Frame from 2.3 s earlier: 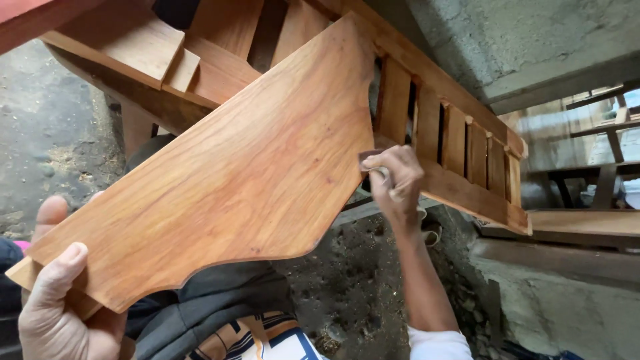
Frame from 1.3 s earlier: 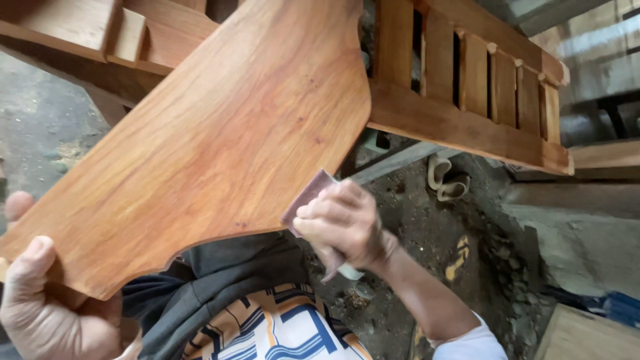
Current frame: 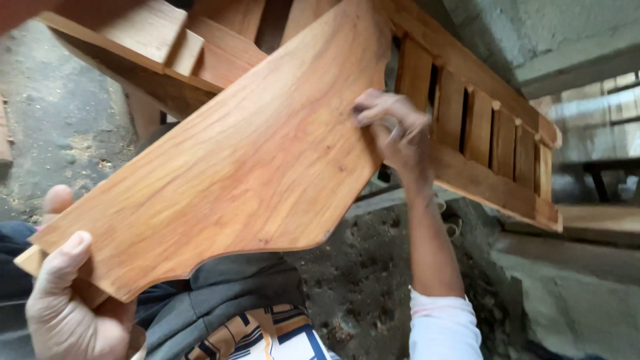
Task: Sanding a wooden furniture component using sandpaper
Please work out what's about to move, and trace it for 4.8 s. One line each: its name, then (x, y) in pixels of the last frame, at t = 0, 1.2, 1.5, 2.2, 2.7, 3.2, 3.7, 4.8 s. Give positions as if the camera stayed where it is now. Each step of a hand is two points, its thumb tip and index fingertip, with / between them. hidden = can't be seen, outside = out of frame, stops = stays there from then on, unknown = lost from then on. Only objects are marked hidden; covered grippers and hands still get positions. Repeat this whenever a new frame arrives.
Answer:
shaped light wooden panel: (245, 168) (244, 156) (226, 171) (201, 190) (216, 184) (227, 183) (213, 191) (225, 186)
folded piece of sandpaper: (372, 115) (249, 204) (339, 109) (239, 140) (109, 229) (116, 235) (91, 275) (114, 275)
left hand: (83, 239)/(64, 194) (85, 236)/(63, 191) (57, 234)/(63, 194) outside/(60, 194) (8, 243)/(57, 196) (36, 226)/(73, 188) (29, 234)/(66, 194) (22, 236)/(64, 192)
right hand: (387, 129)/(359, 118) (246, 193)/(240, 183) (349, 119)/(322, 113) (258, 144)/(228, 146) (134, 223)/(90, 228) (120, 220)/(90, 234) (87, 319)/(89, 286) (131, 329)/(114, 297)

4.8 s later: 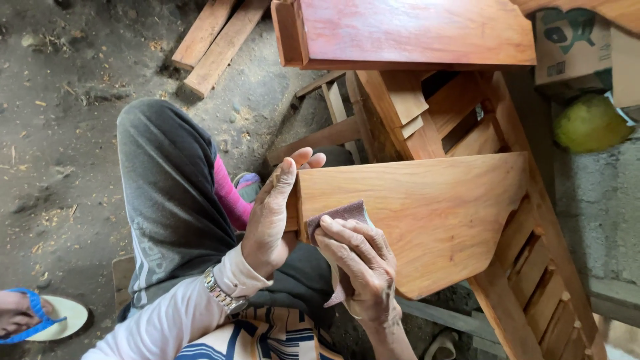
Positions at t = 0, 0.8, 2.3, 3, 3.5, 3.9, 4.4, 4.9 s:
shaped light wooden panel: (415, 215) (413, 209) (419, 207) (408, 211) (410, 207) (414, 212) (415, 204) (422, 204)
folded piece of sandpaper: (338, 222) (359, 234) (455, 249) (479, 216) (458, 218) (481, 217) (478, 216) (478, 212)
right hand: (333, 261)/(319, 234) (354, 258)/(346, 248) (457, 261)/(440, 248) (479, 223)/(467, 217) (471, 237)/(449, 220) (479, 227)/(477, 203) (477, 223)/(479, 196) (478, 218)/(478, 194)

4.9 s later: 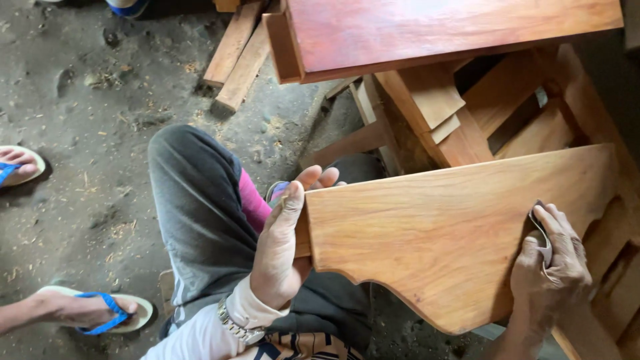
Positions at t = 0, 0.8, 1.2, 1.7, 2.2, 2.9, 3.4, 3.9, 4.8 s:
shaped light wooden panel: (455, 232) (454, 246) (446, 232) (458, 232) (445, 229) (447, 224) (442, 221) (435, 228) (426, 226)
folded piece of sandpaper: (540, 230) (543, 232) (548, 230) (552, 226) (549, 228) (549, 223) (547, 216) (561, 226) (491, 225)
left hand: (295, 189)/(318, 172) (291, 191)/(318, 191) (343, 237)/(327, 185) (467, 313)/(479, 248) (317, 232)/(313, 181) (472, 236)/(500, 195) (344, 207)/(343, 143) (289, 201)/(308, 187) (285, 182)/(307, 171)
right hand: (540, 238)/(538, 208) (544, 242)/(539, 211) (549, 242)/(545, 209) (553, 235)/(547, 206) (552, 236)/(546, 209) (550, 227)/(544, 205) (547, 226)/(543, 202) (564, 233)/(562, 206) (507, 215)/(504, 189)

